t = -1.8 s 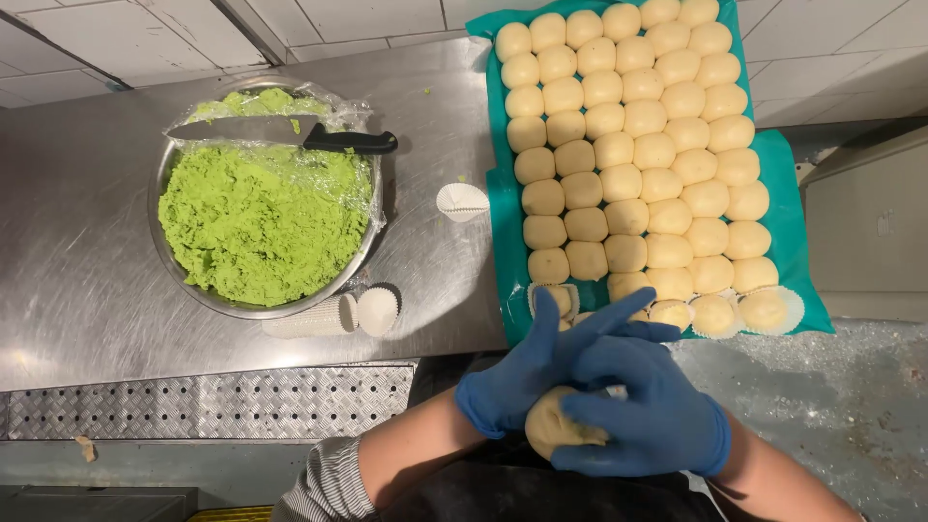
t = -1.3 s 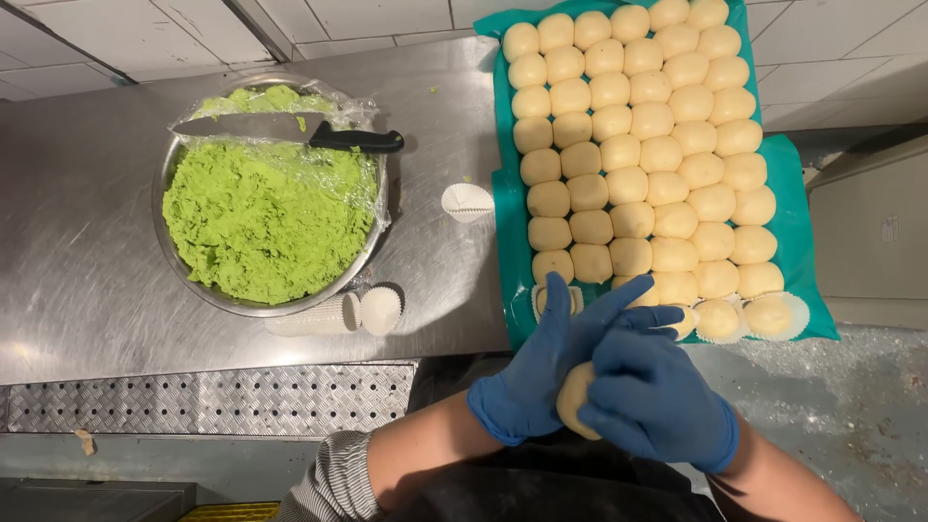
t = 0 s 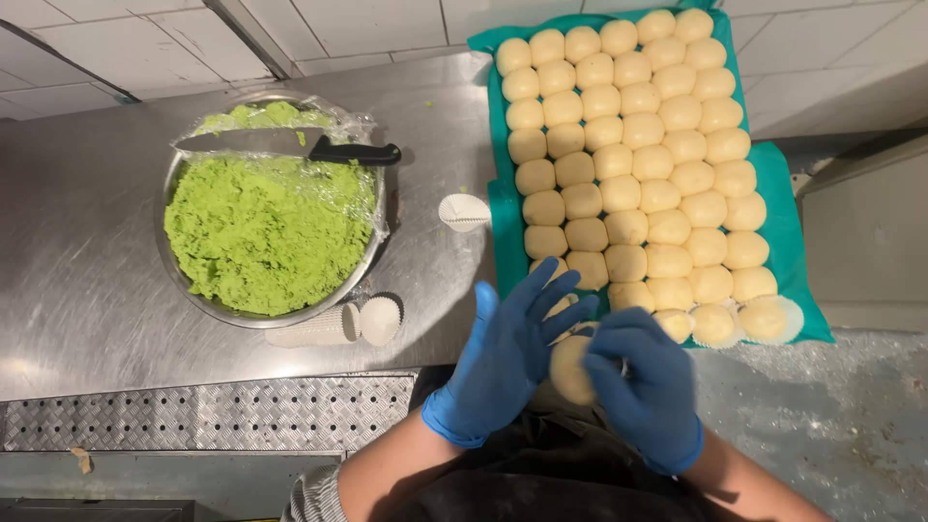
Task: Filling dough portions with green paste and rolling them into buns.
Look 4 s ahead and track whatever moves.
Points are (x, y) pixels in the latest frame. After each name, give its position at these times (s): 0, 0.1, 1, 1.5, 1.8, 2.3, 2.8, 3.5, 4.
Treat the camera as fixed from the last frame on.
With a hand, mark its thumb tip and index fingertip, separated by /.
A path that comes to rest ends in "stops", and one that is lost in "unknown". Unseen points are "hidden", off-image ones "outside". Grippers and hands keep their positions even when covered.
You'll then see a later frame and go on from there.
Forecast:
round dough bun: (574, 368) (564, 354) (561, 374) (568, 361) (565, 374) (550, 351) (545, 344) (553, 387) (500, 393)
left hand: (485, 284)/(558, 262) (493, 303)/(563, 272) (529, 333)/(588, 291) (526, 331)/(579, 288) (550, 305)/(618, 318) (553, 325)/(586, 327) (519, 298)/(572, 280) (421, 307)/(558, 259) (373, 298)/(522, 211)
right hand: (590, 361)/(599, 347) (584, 363)/(598, 350) (568, 366)/(584, 359) (579, 344)/(590, 342) (570, 416)/(593, 372) (751, 331)/(707, 294) (555, 405)/(576, 331) (524, 424)/(531, 371) (501, 430)/(489, 391)

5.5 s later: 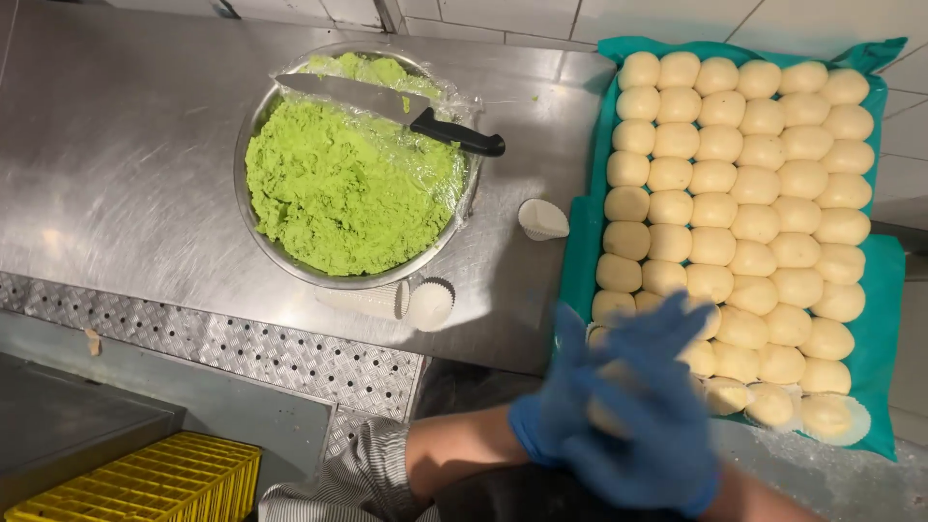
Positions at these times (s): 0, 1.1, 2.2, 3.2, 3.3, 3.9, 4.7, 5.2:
round dough bun: (615, 397) hidden hidden (640, 318) (645, 311) (695, 345) (735, 357) (696, 354)
small stack of white paper cups: (542, 219) (557, 305) (503, 237) stops
single white paper cup: hidden hidden (587, 282) (649, 321) (656, 314) (703, 345) (749, 359) (716, 357)
left hand: (558, 305)/(690, 299) (513, 325)/(528, 268) (559, 302)/(519, 257) (603, 310)/(641, 309) (628, 312)/(646, 305) (644, 425)/(658, 388) (649, 417)/(664, 386) (658, 398)/(669, 366)
right hand: (590, 414)/(611, 367) (562, 342)/(549, 320) (597, 304)/(590, 307) (649, 335)/(659, 297) (649, 326)/(672, 296) (688, 355)/(721, 326) (736, 364)/(763, 342) (668, 373)/(668, 354)

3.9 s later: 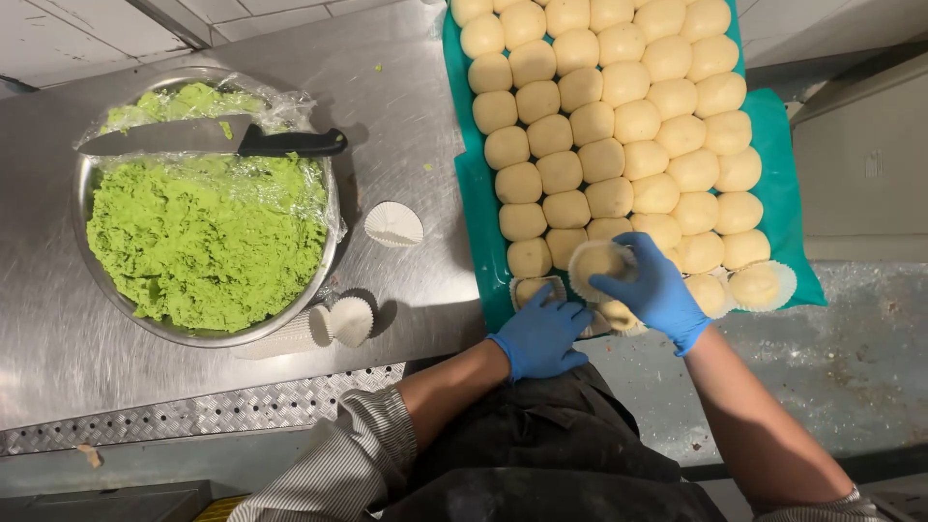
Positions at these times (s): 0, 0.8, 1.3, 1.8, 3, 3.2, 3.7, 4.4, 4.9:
round dough bun: (599, 270) (635, 271) (603, 279) (575, 286) stops
pale dough portion: (613, 277) (613, 277) (613, 277) (613, 277) (607, 282) (607, 284) (670, 247) (837, 340) (707, 302)
single white paper cup: (594, 273) (635, 274) (606, 280) (581, 286) stops
left hand: (581, 360)/(586, 320) (585, 350)/(591, 315) (582, 332)/(583, 298) (581, 340)/(585, 288) (570, 337)/(582, 299) (570, 338)/(581, 299) (609, 340)/(629, 294) (647, 334)/(667, 304) (676, 289)/(728, 300)
right hand: (595, 282)/(619, 241) (636, 277)/(658, 246) (589, 303)/(582, 285) (727, 254)/(749, 228) (607, 304)/(616, 278) (597, 300)/(612, 278) (676, 257)/(686, 240) (845, 345)/(865, 333) (700, 361)/(732, 340)

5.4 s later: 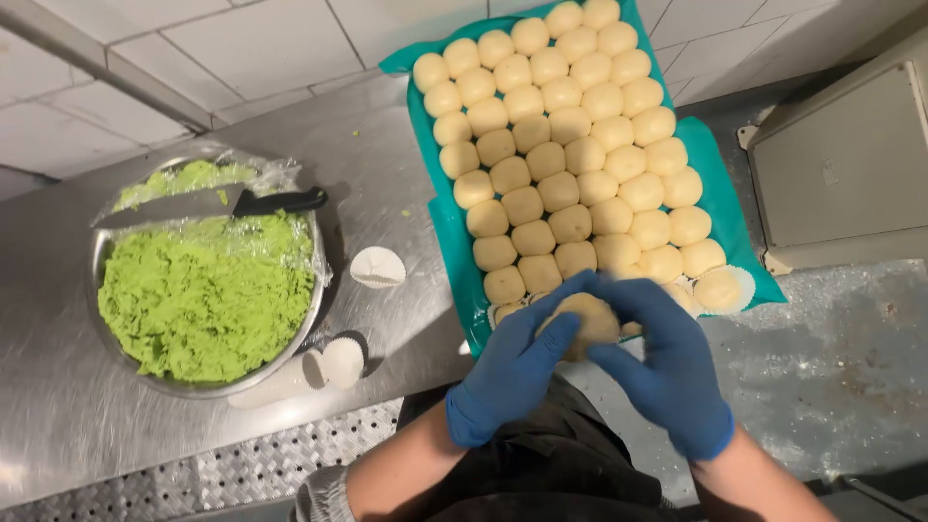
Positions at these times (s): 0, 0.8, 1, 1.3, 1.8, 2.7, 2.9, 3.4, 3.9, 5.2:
pale dough portion: (583, 323) (578, 348) (585, 343) (572, 348) (567, 354) (556, 355) (567, 354) (556, 351) (540, 367) (123, 475)
left hand: (568, 315)/(580, 275) (546, 349)/(558, 322) (550, 347)/(564, 320) (537, 350)/(547, 316) (543, 360)/(543, 341) (537, 352)/(534, 336) (541, 353)/(536, 342) (533, 349)/(530, 341) (531, 375)/(547, 333) (103, 481)/(145, 441)
right hand: (599, 332)/(607, 291) (610, 322)/(595, 298) (601, 333)/(596, 321) (607, 354)/(594, 302) (574, 363)/(572, 306) (572, 353)/(570, 343) (577, 358)/(572, 330) (592, 341)/(578, 307) (554, 372)/(553, 320) (154, 372)/(127, 357)

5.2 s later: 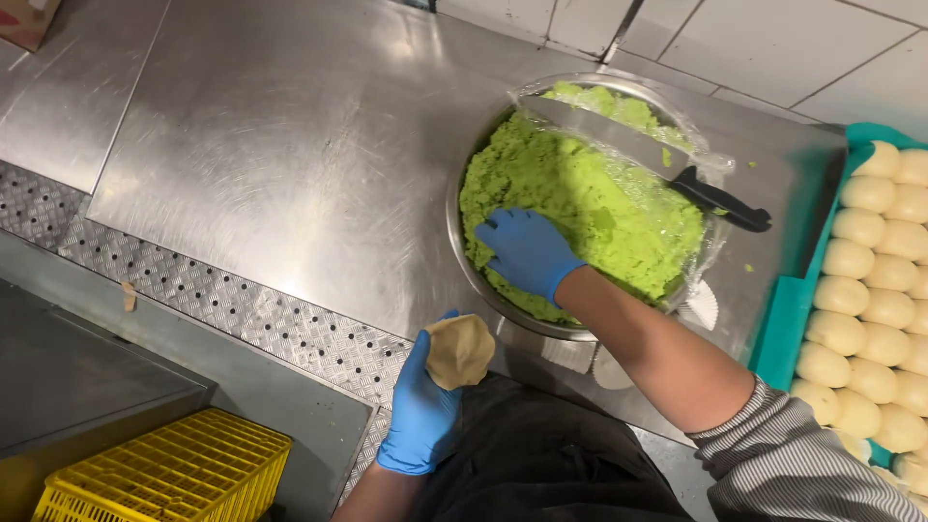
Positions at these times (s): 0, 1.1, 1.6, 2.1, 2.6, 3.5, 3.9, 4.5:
pale dough portion: (458, 351) (431, 336) (454, 310) (497, 286) (465, 307) (418, 317) (409, 304) (496, 276)
left hand: (421, 337)/(451, 320) (392, 322)/(429, 308) (411, 295)/(453, 278) (482, 273)/(508, 251) (441, 287)/(472, 275) (376, 300)/(414, 284) (373, 297)/(402, 274) (494, 266)/(497, 250)
right hand: (491, 264)/(481, 235) (483, 273)/(464, 250) (508, 293)/(503, 269) (526, 306)/(518, 265) (486, 311)/(465, 273) (483, 238)/(478, 230) (493, 223)/(498, 214) (530, 276)/(524, 245)

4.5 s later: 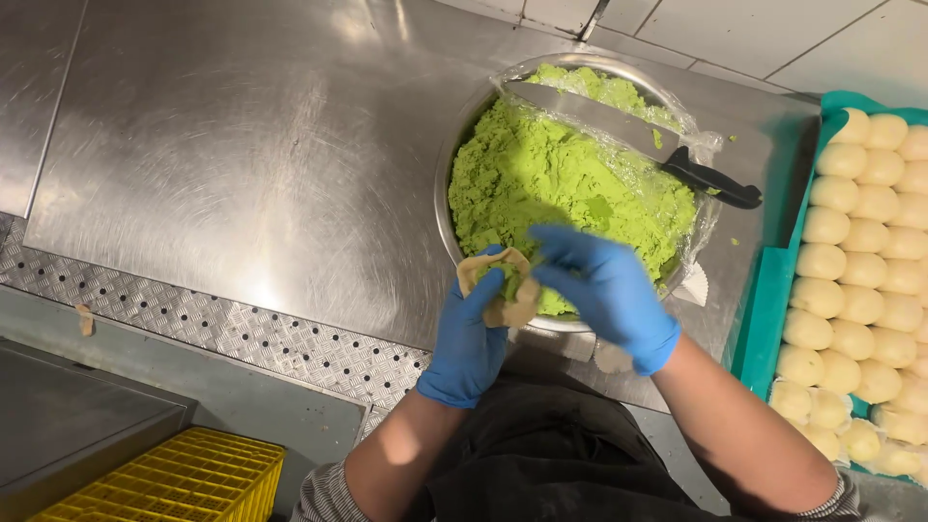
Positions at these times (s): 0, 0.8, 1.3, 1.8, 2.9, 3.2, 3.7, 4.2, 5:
pale dough portion: (500, 286) (504, 286) (470, 291) (536, 301) (558, 312) (681, 364) (865, 444) outside outside
left hand: (498, 276)/(498, 257) (487, 279)/(500, 248) (451, 287)/(458, 254) (518, 295)/(537, 256) (537, 302)/(560, 273) (675, 340)/(712, 325) (904, 463)/(905, 436) outside outside
right hand: (538, 284)/(529, 253) (567, 305)/(559, 264) (643, 337)/(659, 293) (648, 335)/(665, 286) (646, 354)/(654, 333) (721, 407)/(719, 375) (917, 461)/(912, 453) outside outside

